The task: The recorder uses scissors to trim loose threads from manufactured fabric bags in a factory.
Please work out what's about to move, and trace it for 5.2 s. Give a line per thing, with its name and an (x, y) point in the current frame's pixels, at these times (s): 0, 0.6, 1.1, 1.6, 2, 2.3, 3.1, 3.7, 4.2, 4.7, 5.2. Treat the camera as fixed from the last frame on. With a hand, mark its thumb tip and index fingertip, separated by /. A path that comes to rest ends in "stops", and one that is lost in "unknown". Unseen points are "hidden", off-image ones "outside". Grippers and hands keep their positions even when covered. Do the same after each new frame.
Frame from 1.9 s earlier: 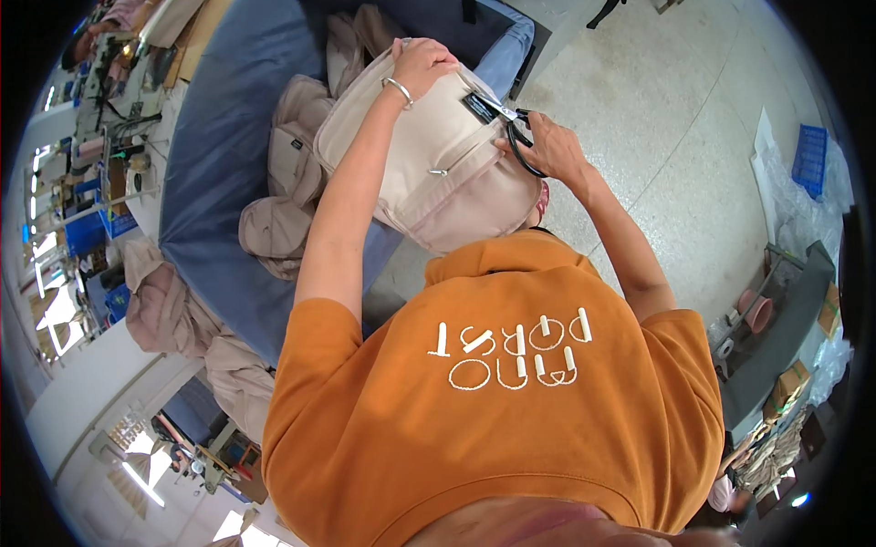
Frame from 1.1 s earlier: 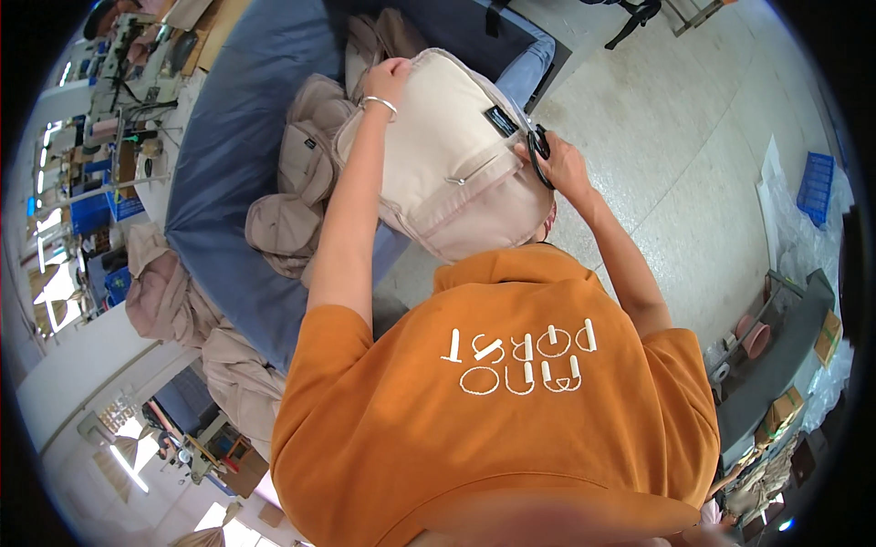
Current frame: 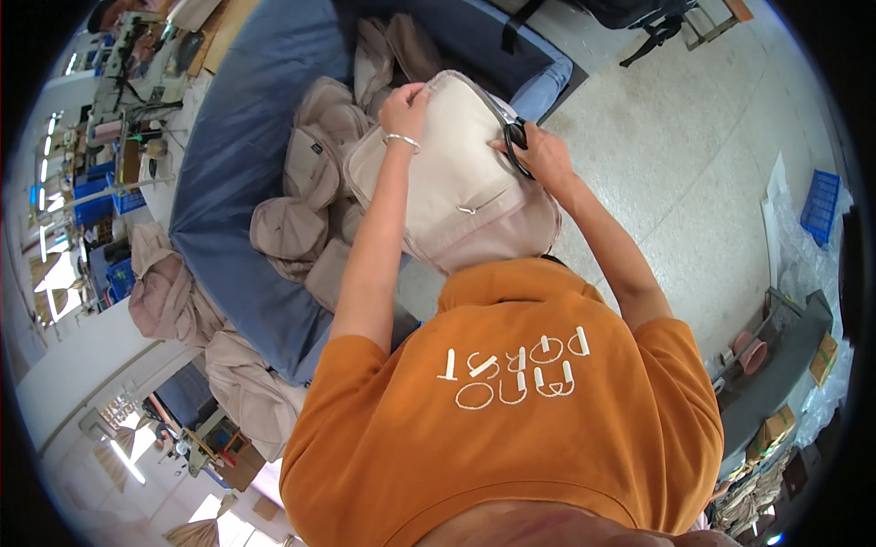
black-handled scissors: (509, 131) (508, 106) (421, 70) (528, 80) (579, 184) (543, 161) (537, 156) (512, 160) (512, 161) (508, 160) (503, 159)
beige zippered fabric bag: (453, 174) (453, 170) (452, 174) (383, 179) (431, 196) stops
left hand: (425, 91)/(422, 89) (392, 148)/(368, 131) (453, 255)/(455, 254) (289, 250)/(286, 246) (391, 109)/(390, 105) (407, 111)/(409, 106) (446, 129)/(443, 128) (447, 128)/(447, 125) stops
right hand: (492, 148)/(529, 139) (495, 116)/(527, 116) (440, 76)/(440, 66) (517, 115)/(527, 111) (561, 198)/(571, 199) (537, 177)/(555, 165) (524, 177)/(547, 149) (510, 181)/(533, 162) (509, 180)/(533, 164) (505, 177)/(530, 162) (500, 176)/(526, 161)

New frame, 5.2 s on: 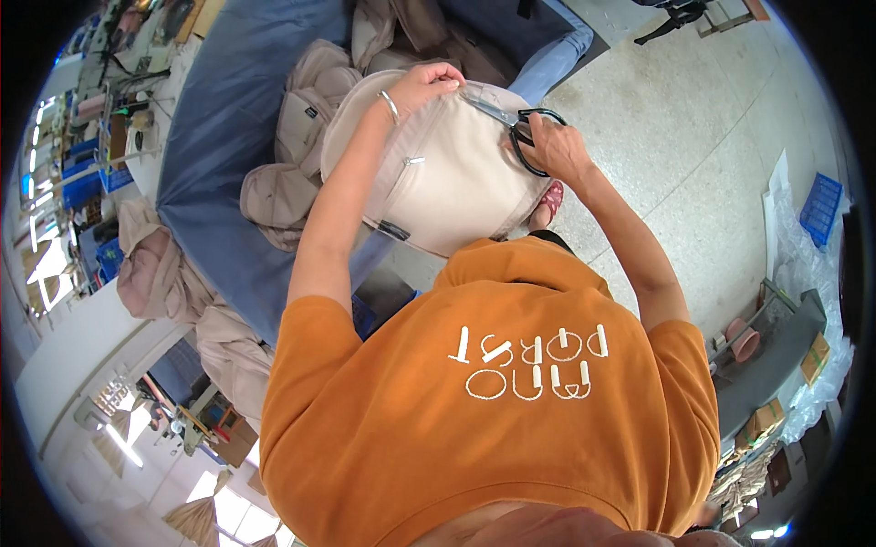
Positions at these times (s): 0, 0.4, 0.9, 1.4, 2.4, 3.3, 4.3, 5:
black-handled scissors: (515, 123) (519, 122) (559, 159) (591, 129) (556, 131) (557, 135) (572, 124) (560, 147)
beige zippered fabric bag: (438, 161) (439, 163) (435, 155) (383, 134) (459, 135) (457, 135) (461, 142) (457, 156)
left hand: (460, 87)/(463, 87) (457, 83)/(464, 83) (341, 104)/(341, 103) (247, 163)/(225, 135) (536, 217)/(552, 202) (537, 221)/(551, 207) (535, 225)/(544, 211) (418, 232)/(424, 236)
right hand: (511, 141)/(538, 127) (513, 137)/(544, 129) (543, 156)/(547, 175) (582, 124)/(565, 136) (539, 159)/(580, 144) (541, 160)/(582, 142) (550, 141)/(564, 142) (544, 165)/(551, 160)

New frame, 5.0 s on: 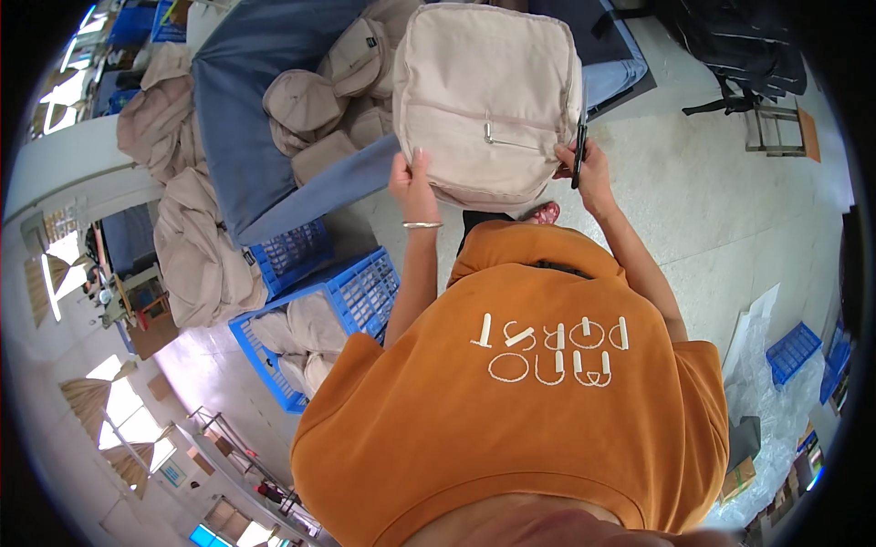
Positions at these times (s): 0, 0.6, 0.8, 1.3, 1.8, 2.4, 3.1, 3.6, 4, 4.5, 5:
black-handled scissors: (580, 141) (562, 81) (549, 124) (513, 90) (547, 112) (524, 117) (520, 115) (521, 112) (522, 116) (516, 103) (572, 149)
beige zippered fabric bag: (487, 104) (415, 110) (442, 122) stops
left hand: (422, 152)/(424, 160) (344, 38)/(346, 36) (430, 37)/(429, 35) (483, 70)/(486, 66) (482, 68)/(479, 66) (482, 67)/(482, 66) (478, 61)/(479, 62) (478, 62)/(479, 63) (477, 62)/(481, 62) (471, 63)/(484, 49) (509, 111)/(510, 106)
right hand: (560, 148)/(567, 150) (533, 89)/(547, 90) (529, 130)/(539, 134) (512, 103)/(525, 99) (528, 122)/(554, 123) (509, 132)/(546, 129) (504, 127)/(541, 124) (504, 126)/(542, 120) (509, 132)/(541, 129) (506, 118)/(539, 118) (556, 144)/(557, 166)

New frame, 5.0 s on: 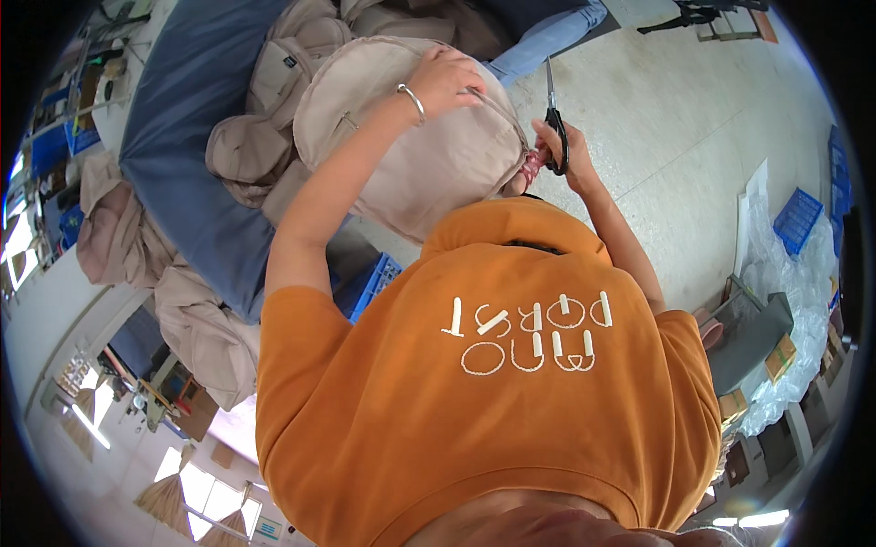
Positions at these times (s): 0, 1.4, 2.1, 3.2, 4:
black-handled scissors: (553, 120) (547, 133) (579, 126) (558, 136) (502, 48)
beige zippered fabric bag: (411, 137) (419, 125) (459, 108) (454, 92) (420, 133)
left hand: (477, 101)/(475, 94) (524, 107)/(527, 98) (537, 98)/(534, 96) (531, 111)/(530, 92) (419, 180)/(382, 203)
right hand: (536, 122)/(542, 142) (519, 144)/(549, 149) (551, 122)/(555, 130) (551, 150)/(567, 135) (502, 67)/(516, 56)

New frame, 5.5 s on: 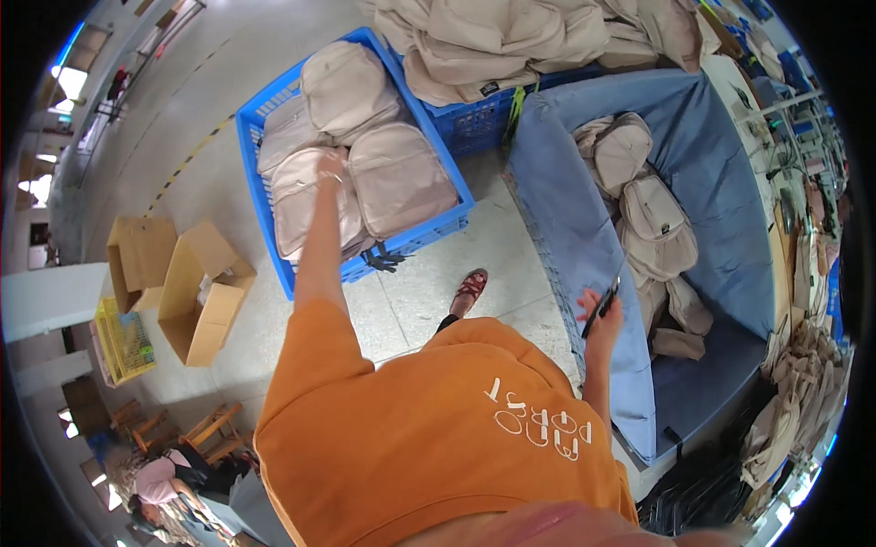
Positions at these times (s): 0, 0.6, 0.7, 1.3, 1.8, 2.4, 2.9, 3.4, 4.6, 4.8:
black-handled scissors: (604, 304) (651, 403) (655, 416) (653, 420) (639, 435) (640, 432) (654, 438) (620, 469) (591, 467) (589, 468)
beige zippered fabric bag: (315, 205) (342, 222) (342, 222) hidden hidden hidden hidden hidden hidden hidden
beige zippered fabric bag: (677, 345) (677, 345) (677, 345) (677, 345) (677, 341) (684, 356) (717, 417) (670, 416) (635, 408) (624, 410)
left hand: (341, 161)/(334, 155) (513, 306)/(512, 298) (532, 304)/(529, 297) (652, 355)/(647, 348) (672, 330)/(670, 324) (685, 340)/(683, 337) (712, 408)/(714, 394) (638, 458)/(635, 450) (612, 468)/(618, 466) (611, 466)/(620, 460)
right hand: (587, 296)/(594, 294) (640, 401)/(640, 406) (648, 414)/(648, 420) (644, 424)/(653, 427) (634, 435)/(642, 441) (636, 432)/(641, 439) (653, 430)/(652, 437) (624, 458)/(621, 465) (585, 460)/(589, 467) (582, 462)/(587, 467)

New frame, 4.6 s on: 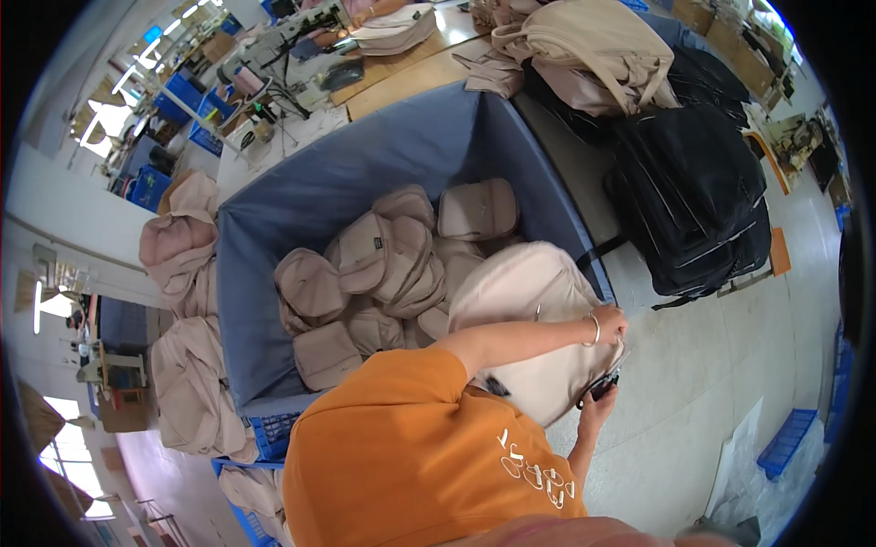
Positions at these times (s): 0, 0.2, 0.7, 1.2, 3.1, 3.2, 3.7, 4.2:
black-handled scissors: (602, 383) (605, 383) (615, 346) (616, 342) (609, 318) (610, 318) (616, 332) (611, 327)
beige zippered fabric bag: (534, 328) (532, 346) (518, 338) stops
left hand: (616, 348)/(617, 336) (611, 351)/(608, 337) (601, 323)/(603, 309) (598, 326)/(609, 318) (587, 312)/(591, 306) (587, 310)/(588, 306) (588, 317)/(596, 308) (588, 323)/(597, 310)
right hand: (588, 393)/(601, 386) (591, 396)/(602, 387) (597, 342)/(611, 341) (599, 340)/(608, 342) (596, 318)/(606, 319) stops

